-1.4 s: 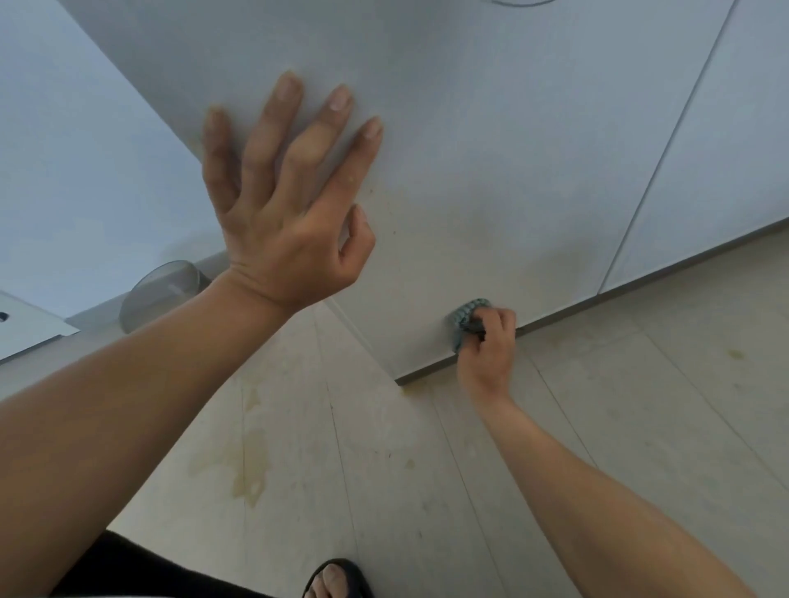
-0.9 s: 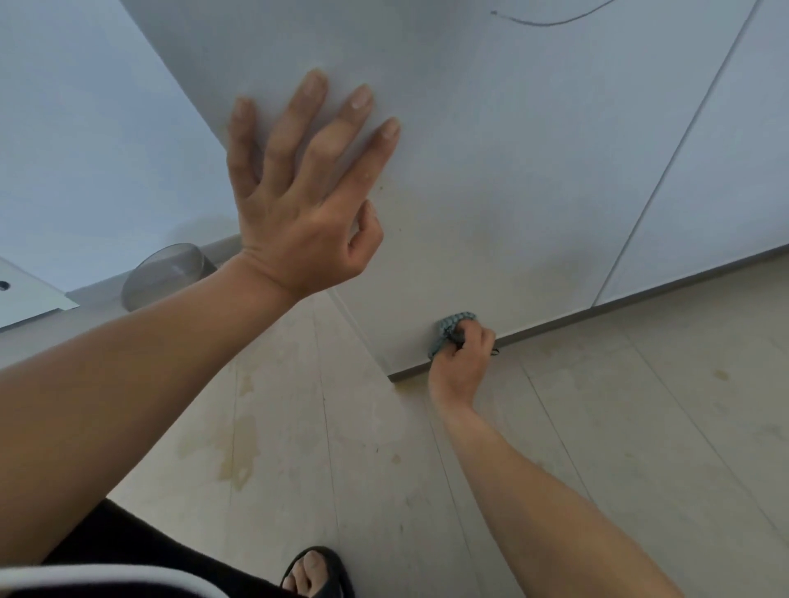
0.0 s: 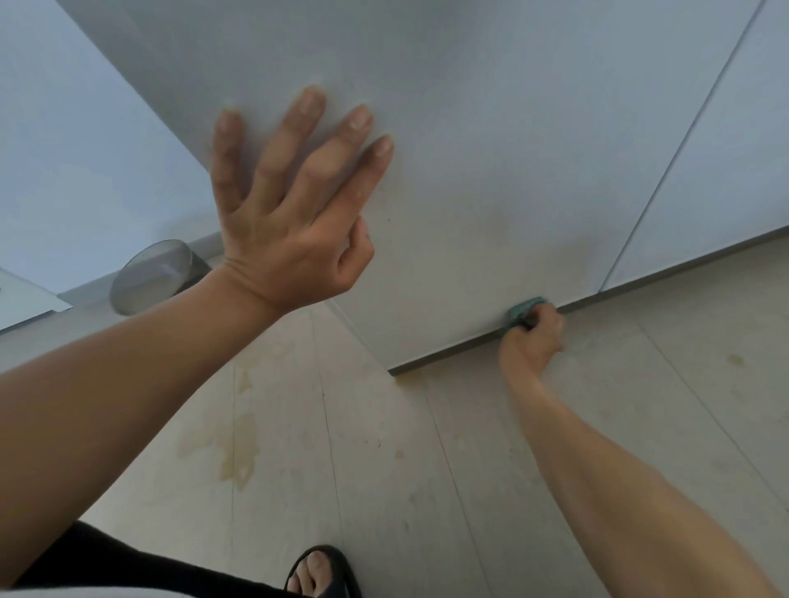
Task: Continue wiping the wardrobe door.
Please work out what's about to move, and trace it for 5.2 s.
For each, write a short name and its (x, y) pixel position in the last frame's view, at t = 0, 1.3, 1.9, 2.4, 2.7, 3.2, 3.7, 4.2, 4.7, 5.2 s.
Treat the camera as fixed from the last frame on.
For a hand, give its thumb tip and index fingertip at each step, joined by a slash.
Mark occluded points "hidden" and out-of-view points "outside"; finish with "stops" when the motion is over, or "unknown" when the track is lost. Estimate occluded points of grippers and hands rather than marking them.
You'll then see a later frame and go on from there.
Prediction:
green knitted rag: (524, 313) (444, 349) (438, 298) (392, 271) (398, 246) hidden hidden hidden hidden hidden
left hand: (340, 198)/(365, 121) (341, 200)/(369, 131) (351, 222)/(369, 172) (368, 252)/(377, 257) (388, 276)/(391, 244) unknown
right hand: (525, 330)/(525, 311) (443, 367)/(446, 351) (443, 273)/(392, 270) (427, 250)/(395, 231) (428, 210)/(405, 198) (371, 219)/(309, 199) unknown

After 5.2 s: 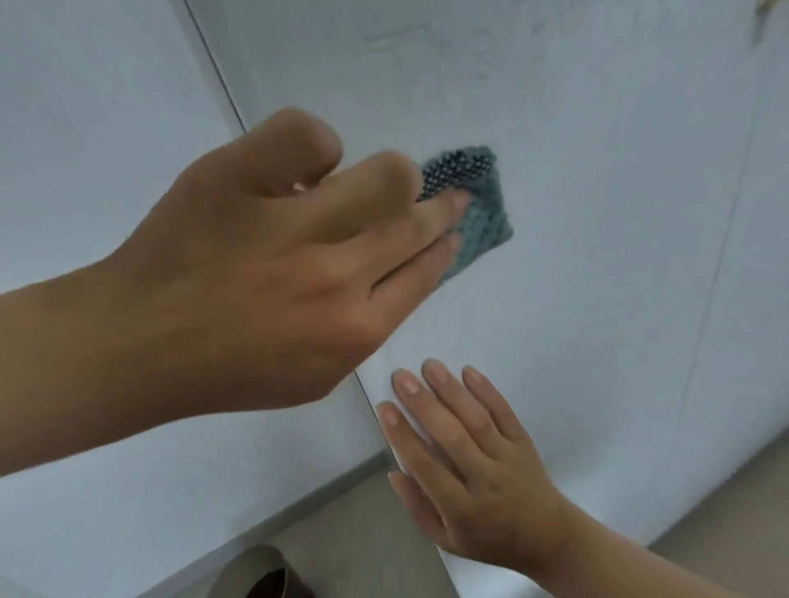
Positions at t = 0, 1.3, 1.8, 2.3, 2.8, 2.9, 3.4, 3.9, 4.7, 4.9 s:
green knitted rag: (471, 212) (498, 382) (527, 419) (523, 503) (530, 519) (514, 536) (517, 568) (517, 593) outside outside
left hand: (425, 306)/(450, 235) (431, 414)/(457, 358) (473, 460)/(505, 397) (485, 538)/(506, 472) (491, 549)/(520, 494) (470, 570)/(502, 517) (465, 594)/(503, 548) outside/(506, 573) outside outside
right hand: (402, 457)/(390, 392) (438, 523)/(458, 494) (450, 554)/(484, 530) outside/(527, 565) outside/(527, 576) outside/(527, 576) outside outside outside outside

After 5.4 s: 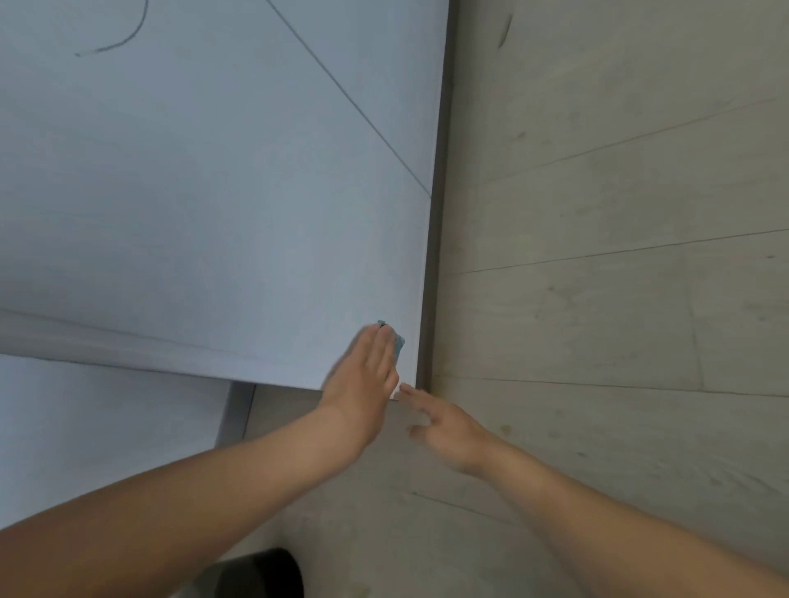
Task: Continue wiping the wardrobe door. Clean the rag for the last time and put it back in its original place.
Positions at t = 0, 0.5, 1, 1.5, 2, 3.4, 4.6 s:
green knitted rag: (396, 345) (445, 410) (467, 324) (451, 216) (452, 259) (438, 451) outside
left hand: (381, 399)/(401, 351) (435, 422)/(436, 407) (343, 413)/(328, 409) (316, 389)/(241, 383) (315, 390)/(251, 381) (278, 400)/(265, 375) outside
right hand: (411, 430)/(394, 390) (455, 411)/(437, 372) (463, 326)/(469, 321) (465, 219)/(460, 220) (469, 262)/(462, 263) (451, 446)/(435, 443) outside

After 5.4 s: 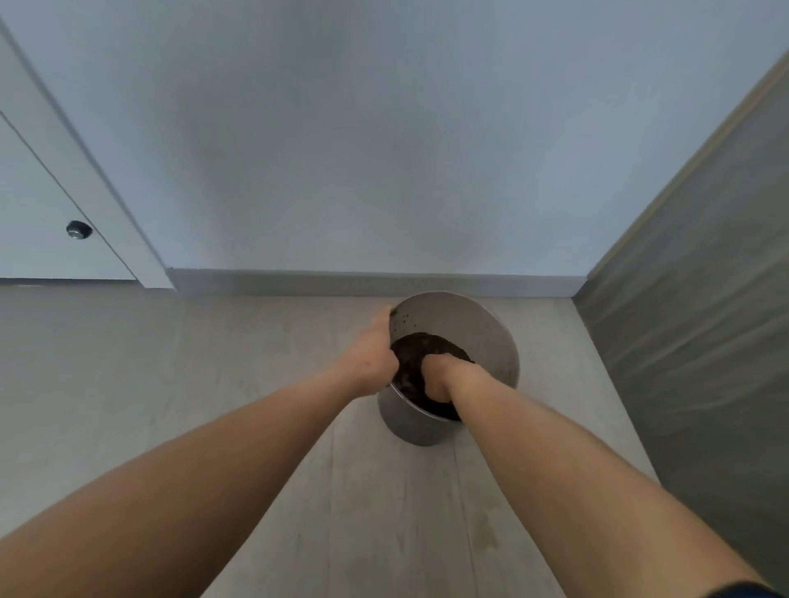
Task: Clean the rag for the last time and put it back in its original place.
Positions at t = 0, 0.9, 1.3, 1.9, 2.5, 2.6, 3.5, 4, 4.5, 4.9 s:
green knitted rag: hidden (473, 340) (448, 336) (450, 351) (442, 355) (436, 353) (461, 344) (441, 344) (442, 325) (450, 336)
left hand: (388, 349)/(395, 309) (453, 360)/(449, 351) (427, 340)/(431, 341) (452, 360)/(477, 356) (427, 355)/(444, 352) (420, 354)/(432, 351) (441, 353)/(459, 339) (436, 336)/(441, 340) (460, 333)/(455, 341) (447, 357)/(451, 359)
right hand: (430, 383)/(433, 377) (489, 330)/(480, 321) (461, 330)/(475, 333) (475, 296)/(462, 339) (446, 289)/(437, 330) (452, 285)/(432, 324) (473, 309)/(445, 327) (432, 298)/(437, 337) (473, 293)/(461, 321) (493, 280)/(466, 325)

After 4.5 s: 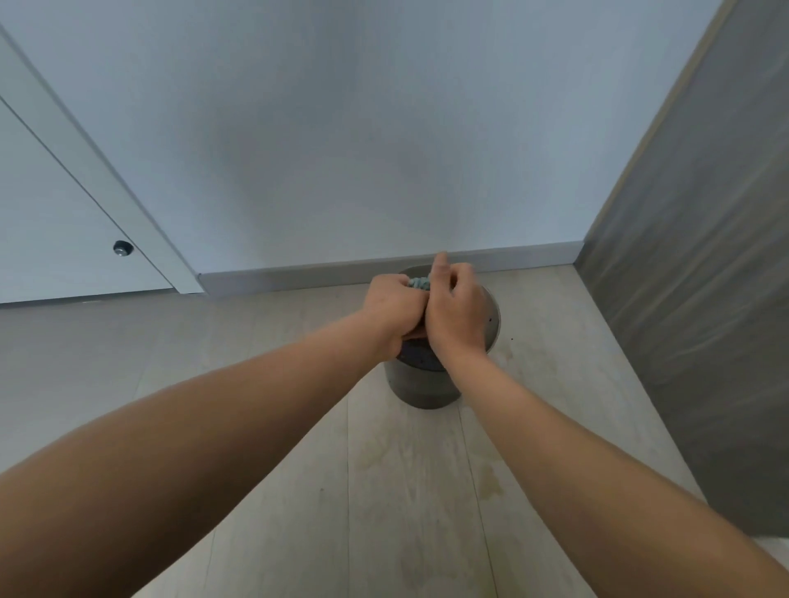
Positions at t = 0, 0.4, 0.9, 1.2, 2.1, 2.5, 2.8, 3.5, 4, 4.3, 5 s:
green knitted rag: (419, 287) (430, 298) (427, 311) (430, 312) (426, 307) (423, 296) (453, 78) hidden hidden hidden hidden
left hand: (437, 293)/(435, 302) (427, 315)/(433, 318) (417, 324)/(425, 329) (417, 322)/(426, 327) (399, 316)/(425, 301) (394, 303)/(417, 289) (413, 95)/(416, 63) unknown
right hand: (440, 255)/(435, 282) (464, 244)/(445, 287) (444, 286)/(436, 301) (443, 281)/(437, 287) (431, 314)/(449, 315) (446, 300)/(449, 307) (513, 109)/(502, 78) unknown

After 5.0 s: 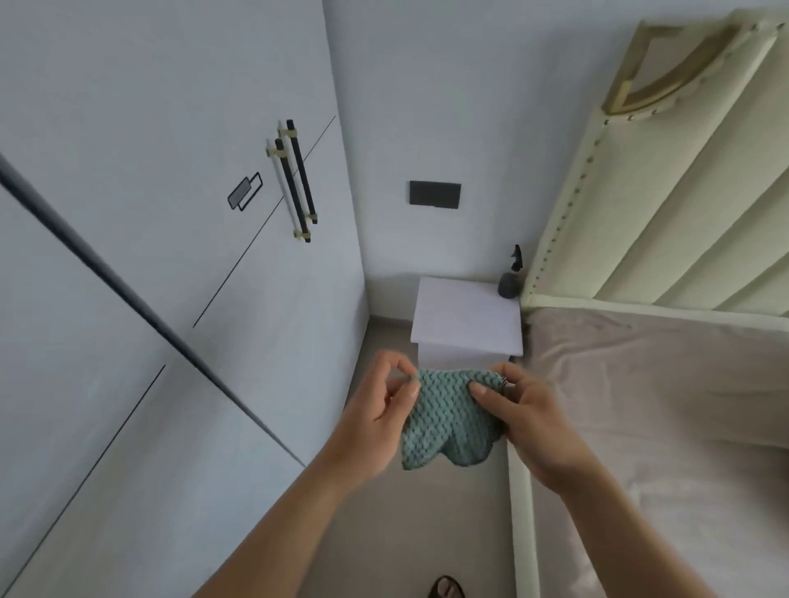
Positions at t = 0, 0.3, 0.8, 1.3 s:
green knitted rag: (451, 415) (465, 270) (448, 278) (429, 286)
left hand: (412, 385)/(414, 384) (445, 269)/(429, 244) (435, 282)/(437, 270) (420, 287)/(418, 277)
right hand: (466, 385)/(471, 391) (481, 247)/(480, 222) (461, 271)/(452, 266) (437, 280)/(433, 275)

